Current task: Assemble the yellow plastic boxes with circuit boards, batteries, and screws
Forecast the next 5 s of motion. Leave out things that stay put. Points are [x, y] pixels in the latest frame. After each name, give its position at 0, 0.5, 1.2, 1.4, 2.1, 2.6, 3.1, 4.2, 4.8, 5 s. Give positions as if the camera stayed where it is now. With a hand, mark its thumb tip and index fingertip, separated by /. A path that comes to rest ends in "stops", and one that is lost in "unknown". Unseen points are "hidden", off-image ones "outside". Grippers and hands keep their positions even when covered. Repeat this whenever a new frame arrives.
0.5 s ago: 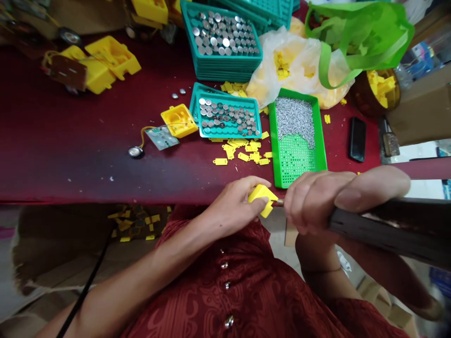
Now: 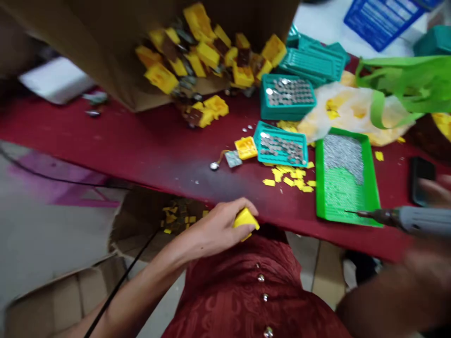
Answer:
yellow plastic box: [246, 147] [246, 147] [242, 147] [233, 135] [208, 156] [195, 151] [191, 168] [243, 188] [248, 189] [242, 191]
circuit board with wired buzzer: [233, 159] [233, 159] [233, 159] [225, 157] [212, 169] [215, 168] [207, 155] [256, 169] [265, 179] [262, 179]
left hand: [251, 224]/[253, 217] [190, 200]/[193, 208] [243, 151]/[243, 144] [234, 135]/[233, 131] [211, 148]/[215, 152] [194, 143]/[199, 153] [186, 162]/[196, 160] [248, 191]/[250, 173] [259, 194]/[257, 178] [259, 194]/[255, 181]

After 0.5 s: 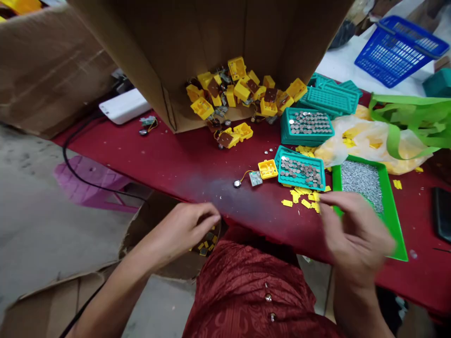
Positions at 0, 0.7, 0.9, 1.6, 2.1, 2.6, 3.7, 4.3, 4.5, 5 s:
yellow plastic box: [268, 169] [266, 168] [260, 157] [239, 176] [228, 171] [224, 186] [269, 208] [274, 209] [268, 211] [268, 213]
circuit board with wired buzzer: [255, 178] [255, 178] [252, 177] [242, 188] [241, 186] [240, 175] [281, 191] [290, 201] [287, 201] [291, 207]
left hand: [220, 215]/[220, 222] [268, 172]/[267, 166] [261, 158]/[260, 153] [244, 170]/[244, 172] [230, 164]/[230, 171] [220, 180]/[229, 179] [275, 212]/[275, 193] [286, 216]/[281, 200] [285, 216]/[279, 201] [285, 221]/[280, 204]

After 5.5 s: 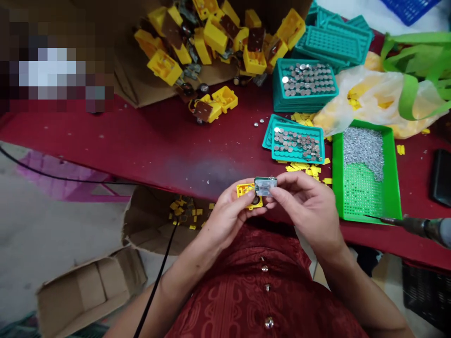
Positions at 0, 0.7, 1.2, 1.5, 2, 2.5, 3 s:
yellow plastic box: [248, 195] [243, 201] [249, 204] [253, 206] [260, 203] stops
circuit board with wired buzzer: [264, 187] [233, 225] [254, 209] [255, 208] [263, 208] [265, 210] [264, 206]
left hand: [259, 192]/[258, 182] [246, 203]/[252, 186] [251, 200]/[261, 187] [259, 223]/[263, 187] [268, 217]/[266, 183] [276, 221]/[270, 185] [271, 213]/[264, 188]
right hand: [270, 190]/[272, 187] [244, 232]/[237, 236] [266, 208]/[253, 205] [266, 204]/[256, 202] [273, 203]/[265, 208] [275, 203]/[267, 212] [274, 201]/[267, 203]

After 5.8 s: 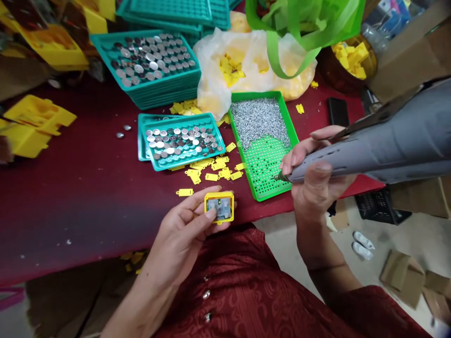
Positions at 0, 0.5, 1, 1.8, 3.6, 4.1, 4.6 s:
yellow plastic box: [219, 207] [222, 204] [222, 204] [224, 210] [230, 228] [215, 216] [163, 221]
circuit board with wired buzzer: [219, 207] [222, 205] [222, 205] [224, 211] [233, 228] [215, 216] hidden
gray electric screwdriver: [377, 150] [367, 156] [367, 155] hidden [323, 278] [355, 233] [361, 172]
left hand: [223, 207]/[221, 189] [226, 203]/[224, 187] [226, 204]/[224, 187] [226, 209]/[227, 192] [235, 229]/[236, 205] [214, 212]/[222, 196] [149, 213]/[176, 197]
right hand: [321, 164]/[308, 131] [315, 163]/[307, 132] [312, 163]/[302, 139] unknown

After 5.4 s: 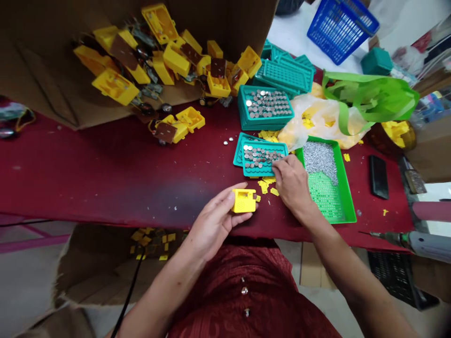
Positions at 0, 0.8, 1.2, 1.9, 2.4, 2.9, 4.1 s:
yellow plastic box: [244, 200] [237, 201] [237, 200] [227, 205] [227, 199] [232, 199] [245, 211]
left hand: [239, 194]/[247, 185] [238, 196]/[240, 185] [240, 197]/[240, 185] [232, 198]/[232, 191] [232, 196]/[231, 187] [242, 204]/[235, 186] [253, 210]/[250, 197]
right hand: [277, 166]/[271, 170] [247, 194]/[241, 193] [244, 196]/[240, 197] [270, 165]/[267, 165] [260, 162]/[256, 164] [238, 196]/[239, 203] [256, 203]/[255, 208]

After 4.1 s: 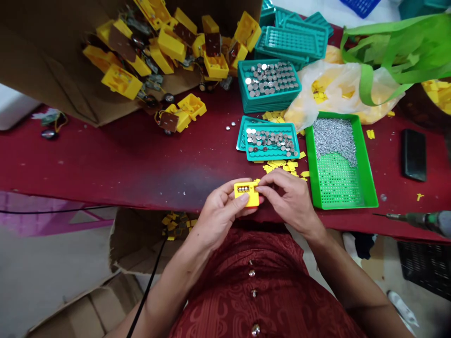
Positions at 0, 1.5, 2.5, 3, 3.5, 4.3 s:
yellow plastic box: [247, 194] [246, 186] [247, 199] [256, 202] [278, 196] [287, 193]
gray electric screwdriver: [431, 222] [431, 222] [431, 222] [431, 222] outside outside
small yellow battery cover: [257, 182] [250, 181] hidden hidden [278, 192] [287, 190]
left hand: [253, 193]/[252, 181] [252, 191]/[247, 170] [247, 199]/[251, 182] [264, 210]/[261, 187] [290, 203]/[278, 182] [300, 198]/[288, 182]
right hand: [258, 186]/[257, 192] [254, 186]/[254, 190] [246, 195]/[248, 191] [255, 206]/[260, 198] outside [431, 191]/[397, 162]

